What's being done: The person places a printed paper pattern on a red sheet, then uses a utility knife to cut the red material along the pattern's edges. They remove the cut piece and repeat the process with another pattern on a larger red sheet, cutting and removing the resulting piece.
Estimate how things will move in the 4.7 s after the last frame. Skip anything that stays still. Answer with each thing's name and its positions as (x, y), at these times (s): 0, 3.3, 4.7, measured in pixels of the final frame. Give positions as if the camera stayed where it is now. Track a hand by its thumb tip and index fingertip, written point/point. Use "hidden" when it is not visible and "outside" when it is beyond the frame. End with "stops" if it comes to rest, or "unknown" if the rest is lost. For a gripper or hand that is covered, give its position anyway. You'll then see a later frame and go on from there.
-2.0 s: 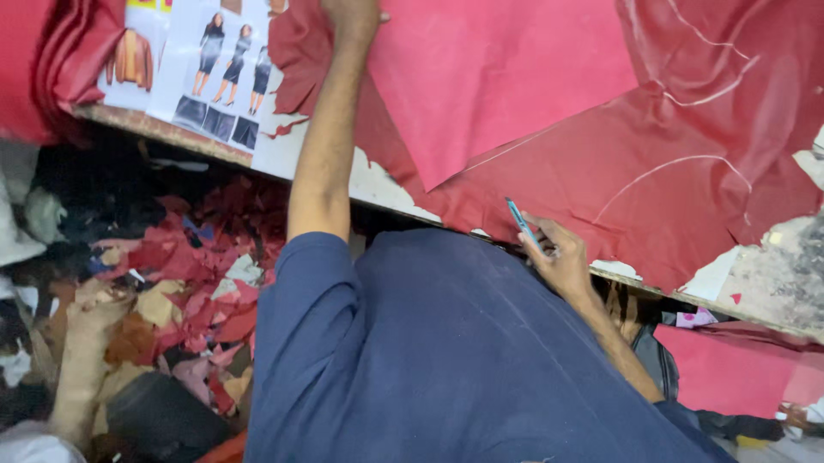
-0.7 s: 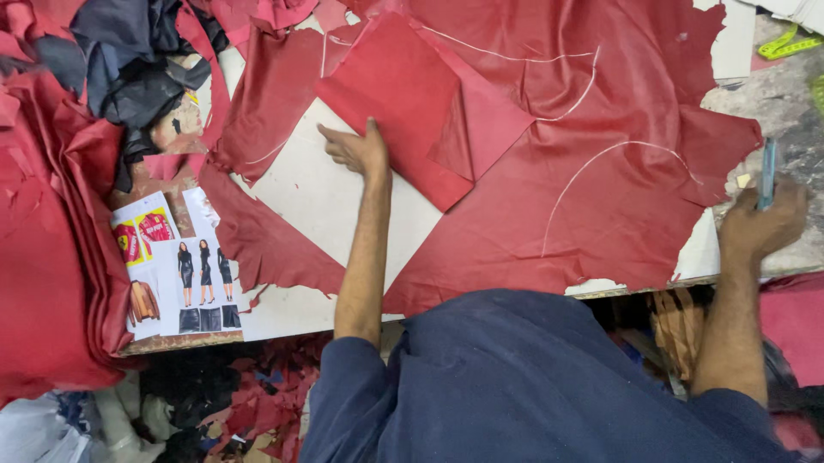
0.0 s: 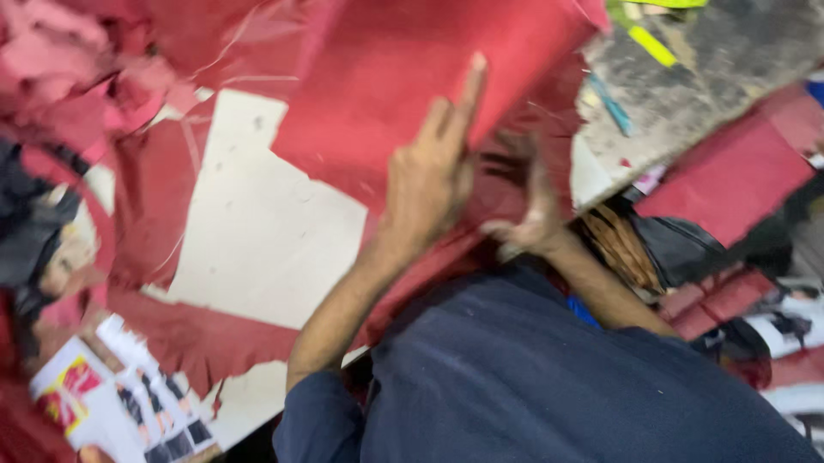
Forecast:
large red leather hide with chalk lines: (515, 161) (362, 196) (400, 163)
left hand: (464, 146)/(467, 68) (259, 289)/(254, 292) (309, 249)/(262, 240)

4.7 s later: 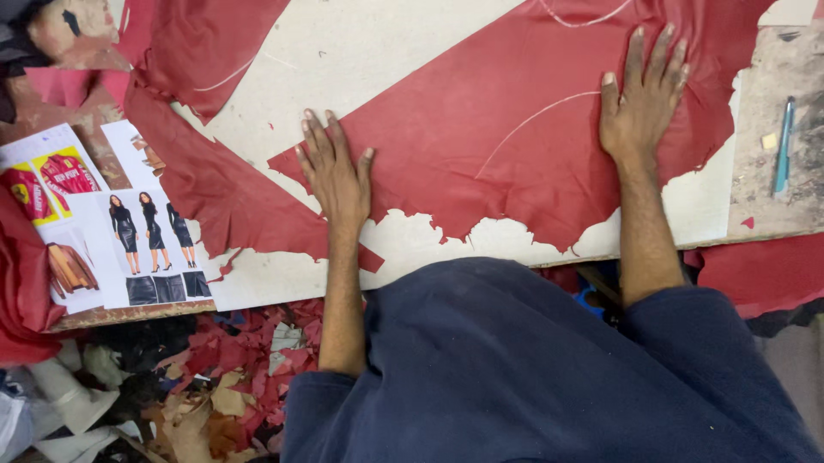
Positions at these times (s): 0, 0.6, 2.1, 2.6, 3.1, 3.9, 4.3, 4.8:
white paper pattern with red and yellow printed back: hidden hidden hidden hidden (551, 94) (451, 86) (466, 87) (463, 87)
left hand: (377, 146)/(331, 111) (574, 212)/(586, 142) (747, 71)/outside unknown
right hand: (595, 71)/(631, 24) (592, 85)/(648, 24) unknown

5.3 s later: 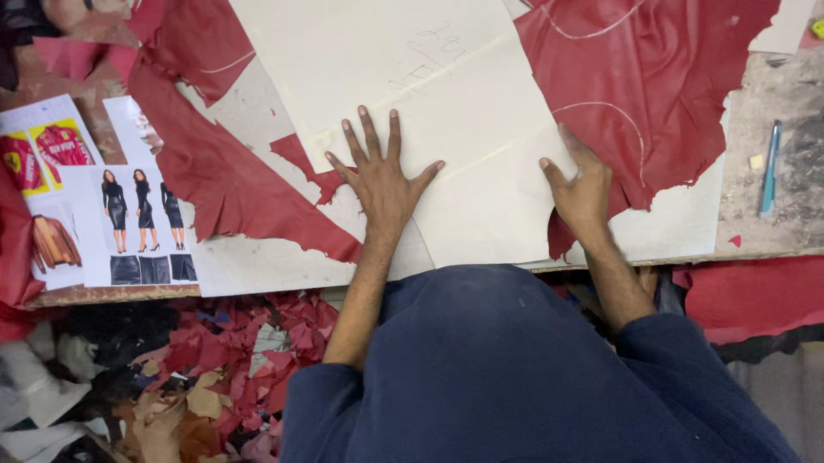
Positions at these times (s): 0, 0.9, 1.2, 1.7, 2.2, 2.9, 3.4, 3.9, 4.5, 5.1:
teal utility knife: (770, 167) (770, 167) (770, 167) (770, 167) (770, 167) (770, 167) (770, 167) (770, 167) (772, 140) (679, 90)
white paper pattern with red and yellow printed back: (412, 90) (425, 80) (427, 81) (437, 116) (435, 115) (431, 113) (424, 99) (421, 94) (435, 115) (435, 115)
left hand: (446, 165)/(392, 115) (456, 162)/(407, 108) (422, 148)/(406, 106) (366, 138)/(361, 115) (447, 160)/(411, 110) (461, 160)/(418, 98) (461, 163)/(417, 100) (460, 164)/(414, 102) (458, 169)/(409, 101) (481, 148)/(434, 68)
right hand: (542, 162)/(562, 124) (545, 159)/(564, 124) (543, 160)/(562, 122) (544, 153)/(560, 119) (547, 149)/(562, 114) (547, 147)/(563, 112) (547, 149)/(564, 115) (547, 150)/(562, 116) (769, 166)/(776, 148) (665, 102)/(680, 74)

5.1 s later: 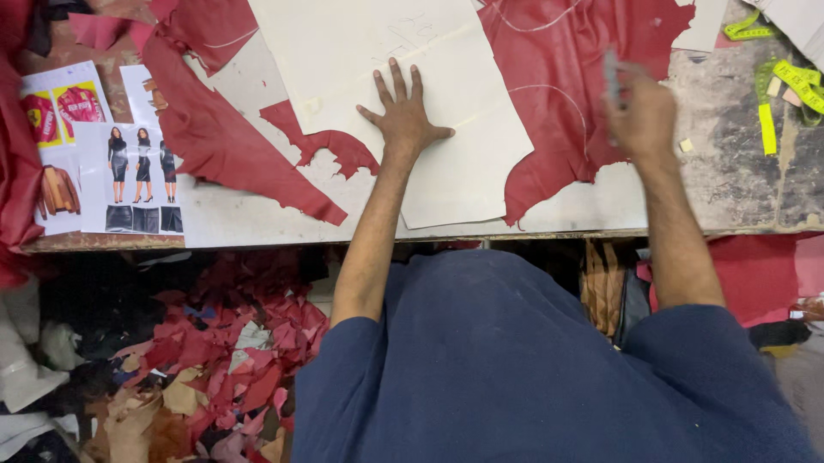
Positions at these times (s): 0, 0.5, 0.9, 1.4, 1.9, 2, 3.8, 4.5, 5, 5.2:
teal utility knife: (612, 80) (490, 32) (493, 53) (537, 151) (516, 142) (451, 140) (408, 207) (304, 144) (305, 119) (326, 180)
left hand: (453, 138)/(412, 66) (466, 139)/(437, 59) (468, 142)/(436, 63) (471, 138)/(435, 60) (339, 93)/(372, 69) (333, 106)/(369, 72) (355, 97)/(380, 82) (360, 79)/(373, 72) (355, 97)/(382, 75) (359, 92)/(372, 79)
right hand: (608, 97)/(618, 73) (488, 41)/(484, 13) (492, 58)/(496, 47) (539, 158)/(533, 137) (526, 151)/(529, 132) (476, 152)/(466, 135) (432, 223)/(421, 197) (332, 155)/(327, 132) (336, 137)/(328, 117) (353, 194)/(346, 168)

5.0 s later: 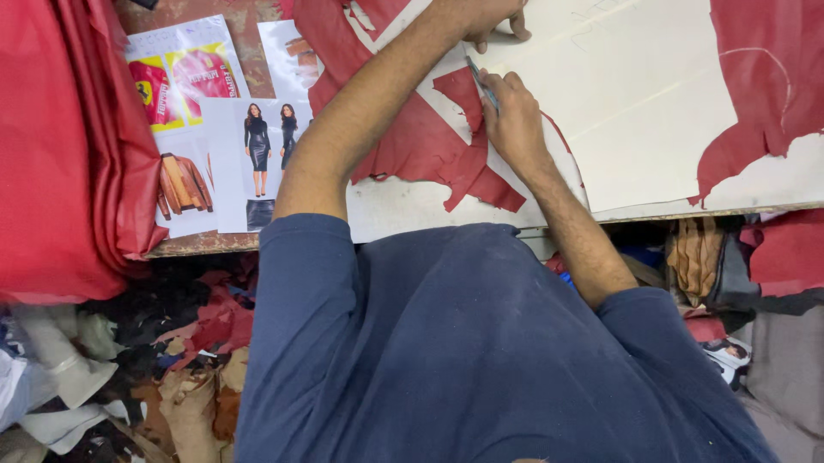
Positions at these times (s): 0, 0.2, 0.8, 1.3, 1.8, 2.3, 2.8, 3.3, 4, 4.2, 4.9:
teal utility knife: (484, 85) (506, 157) (576, 198) (633, 219) (677, 193) (669, 189) (779, 134) hidden hidden hidden (776, 154)
white paper pattern with red and yellow printed back: (605, 58) (605, 58) (605, 58) (605, 58) (601, 34) outside outside (550, 30) (561, 34) (567, 42) (590, 56)
left hand: (499, 53)/(535, 26) (510, 48)/(529, 32) (500, 58)/(521, 35) (586, 139)/(608, 106) (569, 187)/(600, 133) (555, 82)/(541, 115) (525, 69)/(522, 97) (530, 78)/(522, 102) (561, 115)/(538, 125) (559, 135)/(545, 130) (549, 161)/(561, 143)
right hand: (488, 103)/(484, 79) (511, 170)/(507, 141) (560, 207)/(571, 186) (609, 216)/(616, 207) (630, 191)/(645, 180) (632, 191)/(630, 179) (723, 122)/(755, 98) (654, 42)/(658, 47) (659, 58)/(668, 62) (667, 70)/(673, 68) (707, 88)/(692, 78)

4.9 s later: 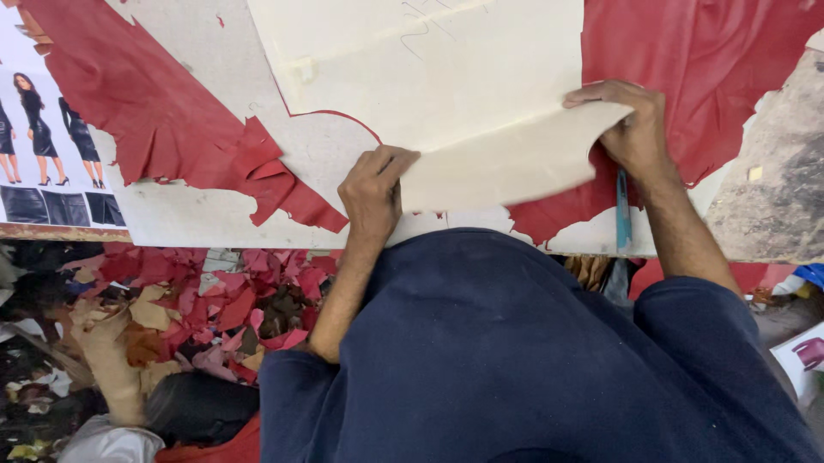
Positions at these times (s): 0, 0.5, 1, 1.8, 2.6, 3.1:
white paper pattern with red and yellow printed back: (431, 58) (421, 53) (425, 47) (397, 32) (397, 32) (415, 50)
left hand: (400, 169)/(411, 152) (413, 141)/(386, 135) (432, 125)/(494, 88) (400, 113)/(509, 84) (432, 74)/(492, 74) (391, 123)/(372, 92)
right hand: (591, 109)/(574, 95) (569, 94)/(591, 73) (564, 91)/(592, 45) (417, 193)/(445, 120) (505, 129)/(551, 72) (550, 89)/(565, 73)

